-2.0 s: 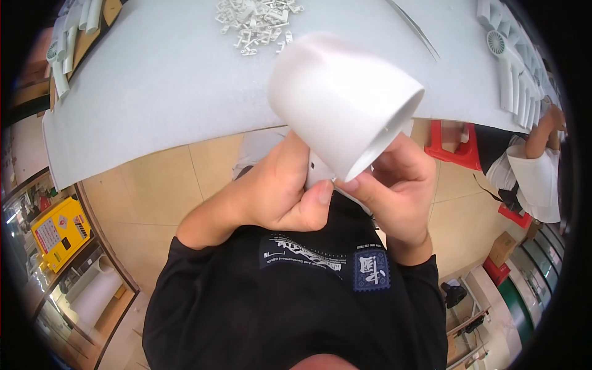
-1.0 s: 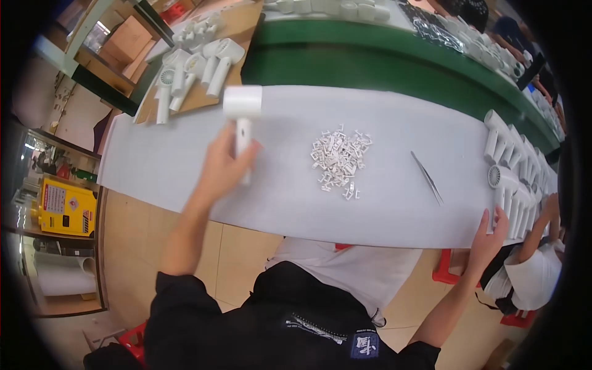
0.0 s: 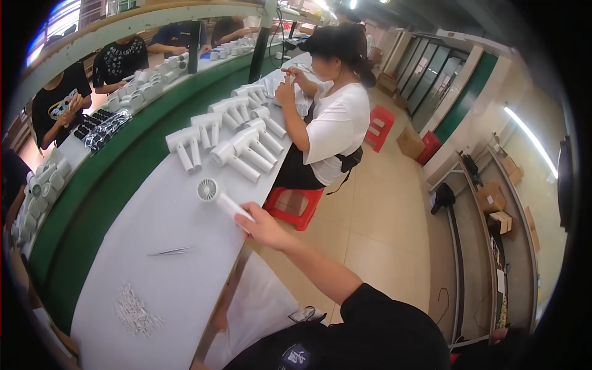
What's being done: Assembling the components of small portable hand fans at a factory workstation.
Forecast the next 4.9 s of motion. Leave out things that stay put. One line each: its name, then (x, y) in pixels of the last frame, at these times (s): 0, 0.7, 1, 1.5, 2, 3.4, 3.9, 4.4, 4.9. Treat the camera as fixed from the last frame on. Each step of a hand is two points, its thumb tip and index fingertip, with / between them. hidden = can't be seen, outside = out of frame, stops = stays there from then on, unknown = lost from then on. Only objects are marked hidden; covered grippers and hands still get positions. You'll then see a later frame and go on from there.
white handheld fan: (221, 200) (166, 271) (135, 354) (148, 359) (145, 339) (161, 349) (166, 346) (165, 350) (174, 350)
small white plastic switch piece: hidden hidden hidden (146, 297) (172, 326) (211, 344) (194, 339) (198, 344) (206, 347)
left hand: (20, 245)/(18, 248) (20, 267)/(20, 261) (159, 349)/(142, 336) (167, 365)/(152, 344) (171, 331)/(159, 321) (207, 346)/(193, 325) (210, 343)/(193, 326) (194, 347)/(189, 322) (202, 356)/(195, 326)
right hand: (236, 217)/(238, 211) (202, 287)/(196, 273) (181, 365)/(153, 345) (154, 296)/(151, 293) (180, 324)/(169, 320) (214, 343)/(206, 337) (201, 338)/(192, 334) (204, 344)/(198, 339) (213, 345)/(193, 327)

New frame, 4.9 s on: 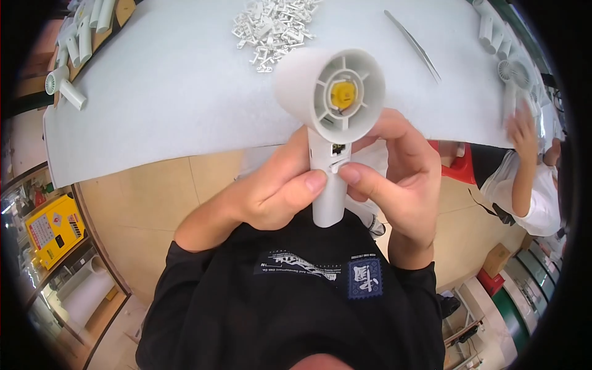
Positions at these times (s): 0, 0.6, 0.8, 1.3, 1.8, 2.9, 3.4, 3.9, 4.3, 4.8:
white handheld fan: (330, 134) (345, 139) (342, 145) (329, 136) (322, 136) hidden hidden hidden hidden hidden
white handheld fan: (510, 91) (510, 91) (510, 91) (510, 91) (510, 91) (510, 91) (510, 91) (497, 81) (328, 52) (214, 85)
small white plastic switch piece: (337, 167) (341, 187) (340, 193) (330, 183) hidden hidden hidden hidden hidden hidden
left hand: (325, 174)/(358, 130) (321, 190)/(337, 157) (317, 199)/(335, 169) (319, 190)/(334, 158) (311, 183)/(336, 155) unknown
right hand: (346, 174)/(356, 129) (351, 191)/(362, 140) (347, 196)/(358, 147) (340, 192)/(348, 139) (335, 183)/(337, 140) (486, 133)/(485, 129) (491, 132)/(498, 129) (481, 99)/(490, 98) (333, 105)/(355, 70) (360, 67)/(369, 57)

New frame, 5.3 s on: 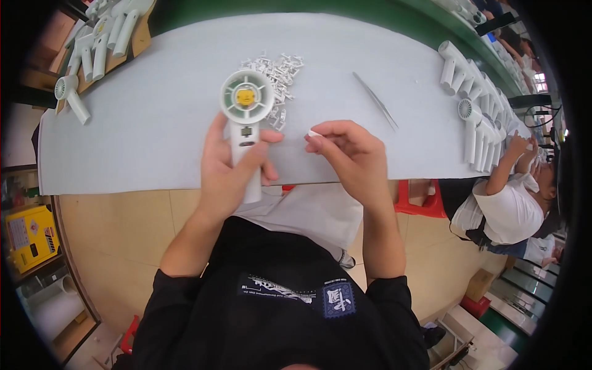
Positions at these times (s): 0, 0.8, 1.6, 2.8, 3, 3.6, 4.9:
white handheld fan: (246, 128) (312, 146) (316, 159) (325, 177) (319, 175) (314, 182) (71, 24)
small white plastic switch piece: (313, 135) (344, 177) (313, 191) (319, 217) (315, 212) hidden hidden
left hand: (261, 143)/(236, 106) (322, 185)/(308, 119) (321, 208)/(294, 116) (296, 220)/(285, 127) (294, 221)/(283, 126) (300, 221)/(281, 130) (70, 40)/(58, 45)
right hand: (317, 143)/(316, 134) (343, 182)/(350, 168) (328, 200)/(322, 188) (323, 221)/(328, 166) (321, 217)/(330, 174) (317, 221)/(325, 182) (443, 154)/(458, 145)

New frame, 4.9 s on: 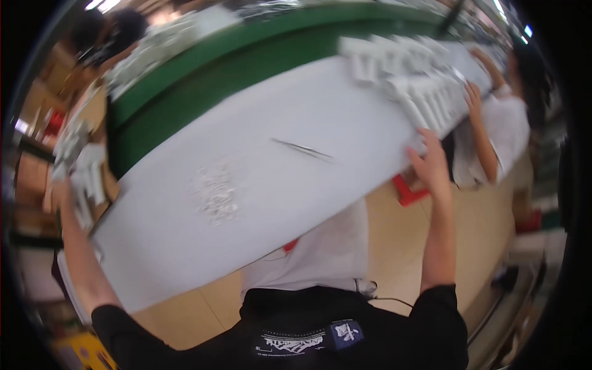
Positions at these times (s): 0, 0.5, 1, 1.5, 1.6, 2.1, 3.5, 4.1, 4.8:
white handheld fan: (407, 104) (417, 118) (317, 136) (198, 242) (194, 241) (202, 226) (207, 244) (215, 245) (218, 238)
metal tweezers: (302, 149) (302, 149) (302, 149) (302, 149) (302, 149) (302, 149) (302, 149) (302, 149) (306, 231)
small white plastic switch piece: hidden hidden hidden hidden hidden (260, 194) (289, 266) (292, 252) (298, 241)
left hand: (71, 173)/(62, 177) (122, 133)/(118, 132) (136, 177)/(137, 166) (209, 249)/(205, 229) (209, 245)/(205, 226) (231, 231)/(230, 215) (280, 261)/(270, 221) (287, 256)/(279, 224) (294, 248)/(279, 217)
right hand: (414, 149)/(424, 131) (413, 136)/(421, 134) (320, 183)/(329, 159) (296, 197)/(293, 192) (299, 163)/(299, 155) (264, 197)/(267, 189) (298, 273)/(287, 257) (314, 207)/(311, 192) (324, 229)/(321, 204)

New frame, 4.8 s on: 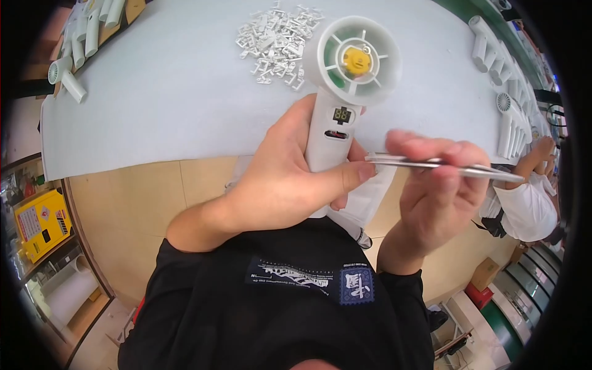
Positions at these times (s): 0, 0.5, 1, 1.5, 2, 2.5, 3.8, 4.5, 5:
white handheld fan: (341, 104) (346, 111) (343, 115) (337, 117) (341, 110) (346, 116) (314, 94) (345, 102) (355, 120)
metal tweezers: (444, 167) (429, 188) (428, 181) (427, 179) (432, 197) (433, 194) (408, 79) (416, 90) (416, 90)
small white plastic switch piece: (373, 161) (372, 171) (368, 171) (364, 172) (372, 173) (371, 176) (358, 142) (378, 156) (344, 160)
left hand: (371, 170)/(354, 115) (370, 177)/(353, 121) (364, 177)/(351, 122) (358, 174)/(348, 128) (366, 176)/(355, 119) (365, 180)/(345, 111) (356, 152)/(335, 95) (371, 166)/(358, 110) (360, 180)/(354, 115)
right hand: (443, 173)/(453, 139) (394, 171)/(406, 158) (370, 167)/(387, 155) (379, 160)/(391, 150) (384, 172)/(397, 162) (386, 174)/(400, 165) (419, 99)/(421, 87) (382, 162)/(391, 145) (362, 176)/(367, 159)

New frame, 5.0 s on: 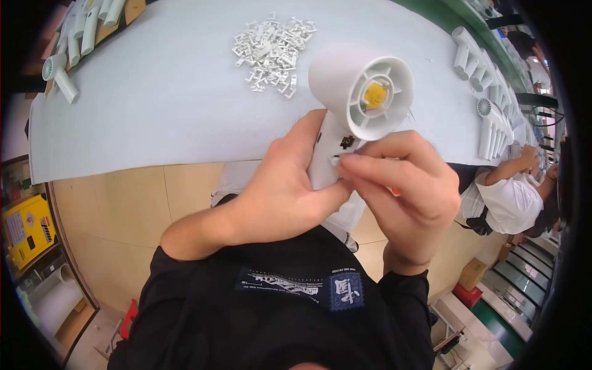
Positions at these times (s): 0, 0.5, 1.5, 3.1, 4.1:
white handheld fan: (345, 125) (347, 142) (198, 66) hidden hidden
white handheld fan: (487, 124) (487, 124) (487, 124) (475, 129) (227, 69)
small white plastic switch piece: (337, 161) (342, 180) hidden hidden hidden
left hand: (351, 180)/(344, 121) (332, 176)/(364, 136) (203, 84)/(206, 52) unknown
right hand: (353, 176)/(358, 160) (346, 187)/(364, 137) (360, 161)/(365, 150) (458, 137)/(465, 140) (319, 80)/(330, 70)

